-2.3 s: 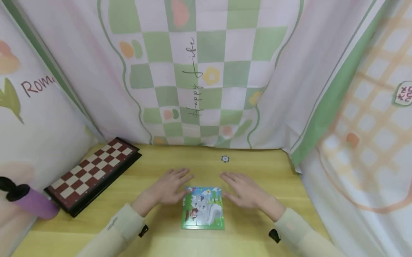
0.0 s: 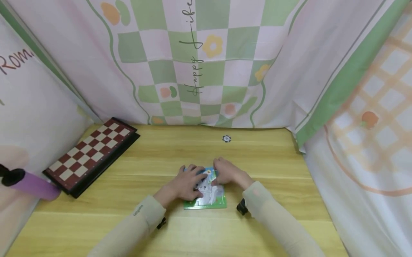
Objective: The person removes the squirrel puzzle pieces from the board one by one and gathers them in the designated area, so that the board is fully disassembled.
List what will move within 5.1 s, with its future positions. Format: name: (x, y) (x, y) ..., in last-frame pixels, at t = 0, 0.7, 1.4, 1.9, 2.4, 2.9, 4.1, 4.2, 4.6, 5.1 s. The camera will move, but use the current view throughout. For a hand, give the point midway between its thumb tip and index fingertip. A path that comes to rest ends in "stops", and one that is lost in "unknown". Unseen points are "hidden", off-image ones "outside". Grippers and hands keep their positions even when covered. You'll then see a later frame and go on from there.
blue-green puzzle piece with flowers: hidden (213, 175) (214, 174) (214, 174) (214, 174) (217, 172) (251, 174) (253, 174) stops
right hand: (221, 178) (222, 175) (222, 174) (222, 173) (221, 173) (225, 172) (259, 171) (261, 171) stops

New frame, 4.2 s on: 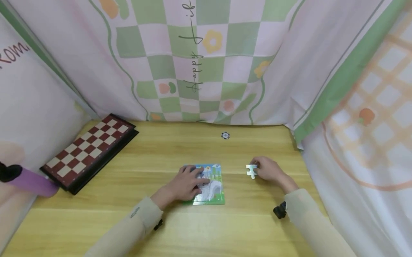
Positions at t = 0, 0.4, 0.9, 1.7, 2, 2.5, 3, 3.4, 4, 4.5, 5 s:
right hand: (260, 168) (261, 167) (262, 166) (219, 168) (218, 172) (216, 172) stops

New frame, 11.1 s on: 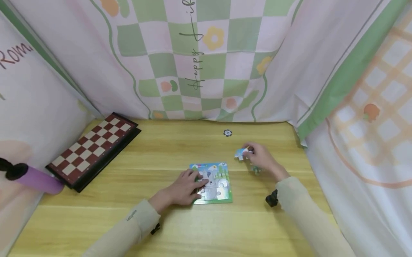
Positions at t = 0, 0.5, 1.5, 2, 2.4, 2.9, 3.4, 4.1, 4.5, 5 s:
sky-blue puzzle piece: (241, 153) (271, 162) (270, 165) stops
right hand: (251, 152) (281, 158) (264, 156) (219, 162) (210, 164) (210, 165) (212, 163) (209, 164) (211, 163) (212, 161)

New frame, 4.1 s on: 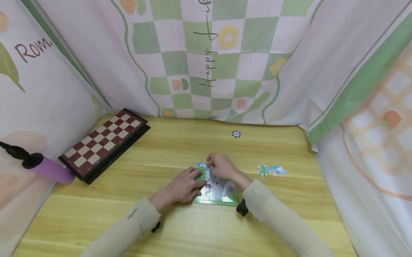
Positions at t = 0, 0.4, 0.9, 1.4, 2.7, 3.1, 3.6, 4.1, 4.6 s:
puzzle piece with green tree: (203, 170) (203, 170) (203, 170) (203, 170) (202, 170) (216, 160) (242, 160) (246, 167) (246, 168)
right hand: (217, 164) (218, 164) (220, 162) (218, 166) (213, 167) (224, 158) (248, 157) (252, 164) (252, 165)

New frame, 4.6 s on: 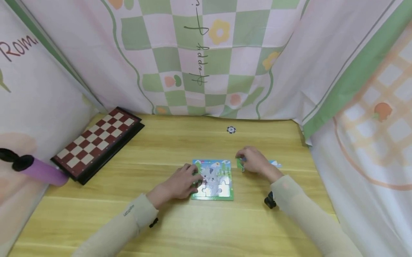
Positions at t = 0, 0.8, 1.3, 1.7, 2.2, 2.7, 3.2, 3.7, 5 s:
squirrel puzzle board: (212, 180) (212, 180) (212, 180) (212, 180) (212, 180) (212, 180) (212, 180) (212, 180) (198, 178)
gray-white puzzle piece: (225, 180) (225, 180) (225, 180) (225, 180) (225, 180) (220, 178) (220, 177) (220, 177) (226, 162)
left hand: (209, 186) (211, 185) (213, 190) (217, 191) (222, 193) (223, 196) (223, 196) (223, 196) (207, 193)
right hand: (247, 161) (226, 183) (225, 182) (226, 180) (226, 180) (227, 179) (227, 179) (228, 179) (234, 161)

